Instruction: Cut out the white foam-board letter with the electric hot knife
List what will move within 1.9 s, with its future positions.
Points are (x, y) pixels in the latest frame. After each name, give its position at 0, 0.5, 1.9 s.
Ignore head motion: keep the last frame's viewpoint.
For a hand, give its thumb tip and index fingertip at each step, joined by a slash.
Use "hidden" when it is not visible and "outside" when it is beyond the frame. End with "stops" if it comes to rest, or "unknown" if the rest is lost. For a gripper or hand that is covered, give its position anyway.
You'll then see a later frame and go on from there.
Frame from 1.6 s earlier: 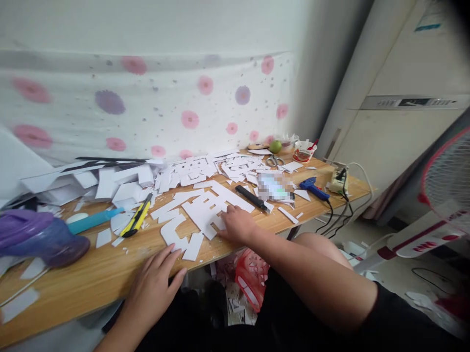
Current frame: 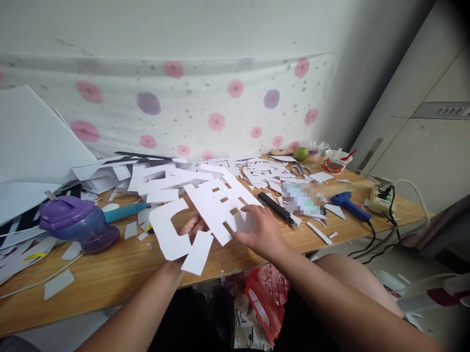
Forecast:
white foam-board character cutout: (202, 203) (209, 186) (197, 184)
left hand: (204, 219)/(211, 216) (212, 194)/(217, 193) (211, 205)/(212, 203)
right hand: (235, 233)/(240, 212) (233, 224)/(238, 203) (223, 206)/(226, 209)

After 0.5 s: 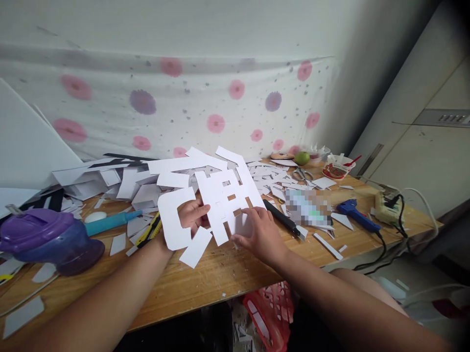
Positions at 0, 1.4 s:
white foam-board character cutout: (208, 194) (195, 191)
left hand: (213, 204)/(218, 202) (211, 216)/(212, 213)
right hand: (236, 237)/(241, 213) (224, 216)/(228, 220)

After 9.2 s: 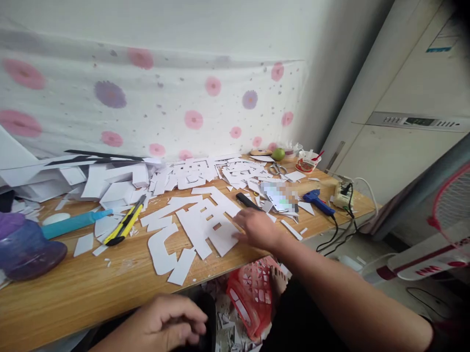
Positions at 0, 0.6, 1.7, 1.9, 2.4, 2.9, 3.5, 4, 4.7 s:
black utility knife: (248, 202) (249, 192) (233, 213) (224, 226) (223, 230) (221, 230) (230, 231) (224, 229) (222, 231)
right hand: (235, 234)/(237, 224) (245, 201)/(249, 197) (211, 219)/(215, 213) (207, 229)/(205, 215) (208, 233)/(201, 221) (206, 231)/(198, 223) (214, 235)/(205, 226) (205, 234)/(200, 221) (204, 236)/(197, 225)

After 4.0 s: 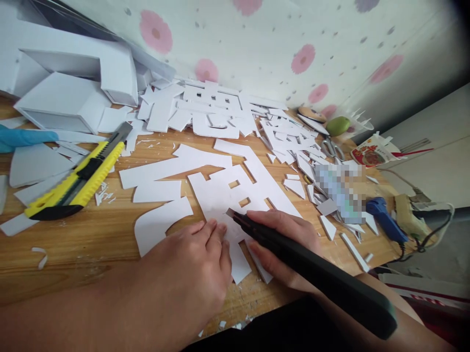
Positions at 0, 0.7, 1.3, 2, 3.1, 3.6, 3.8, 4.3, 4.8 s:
black utility knife: (307, 264) (301, 266) (339, 259) (308, 195) (298, 199) (300, 198) (298, 197) (299, 195) (286, 182)
left hand: (222, 263)/(230, 244) (225, 267)/(230, 242) (220, 263)/(228, 243) (217, 267)/(228, 252) (222, 267)/(231, 247) (221, 266)/(233, 248) (218, 268)/(232, 246) (219, 273)/(230, 249) (219, 272)/(229, 247)
right hand: (250, 245)/(245, 220) (249, 249)/(239, 226) (268, 251)/(263, 232) (286, 195)/(277, 178) (260, 202)/(263, 215) (251, 210)/(258, 217) (252, 208)/(261, 218) (261, 199)/(268, 211) (249, 183)/(255, 194)

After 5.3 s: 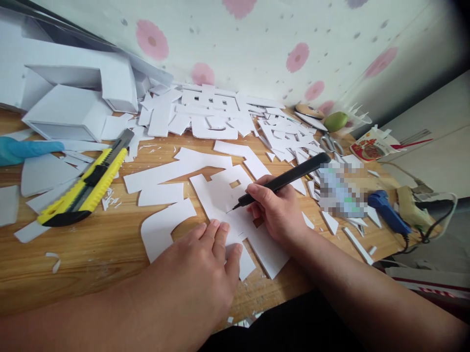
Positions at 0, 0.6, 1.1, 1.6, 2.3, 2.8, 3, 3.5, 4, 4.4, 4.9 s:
black utility knife: (283, 181) (284, 175) (286, 181) (341, 179) (313, 234) (306, 242) (308, 252) (382, 266) (315, 211) (319, 208) (319, 208)
left hand: (227, 276)/(234, 249) (224, 274)/(232, 248) (221, 268)/(232, 246) (222, 271)/(231, 247) (229, 273)/(236, 247) (234, 277)/(236, 245) (225, 269)/(238, 243) (231, 266)/(236, 240) (230, 239)/(236, 216) (220, 209)/(217, 199) (210, 200)/(210, 192)
right hand: (245, 184)/(250, 194) (241, 184)/(250, 195) (247, 186)/(250, 194) (275, 182)/(278, 185) (256, 219)/(262, 207) (249, 223)/(255, 214) (247, 231)/(254, 223) (279, 237)/(286, 227) (304, 190)/(285, 183) (295, 209)/(284, 208) (357, 200)/(344, 197)

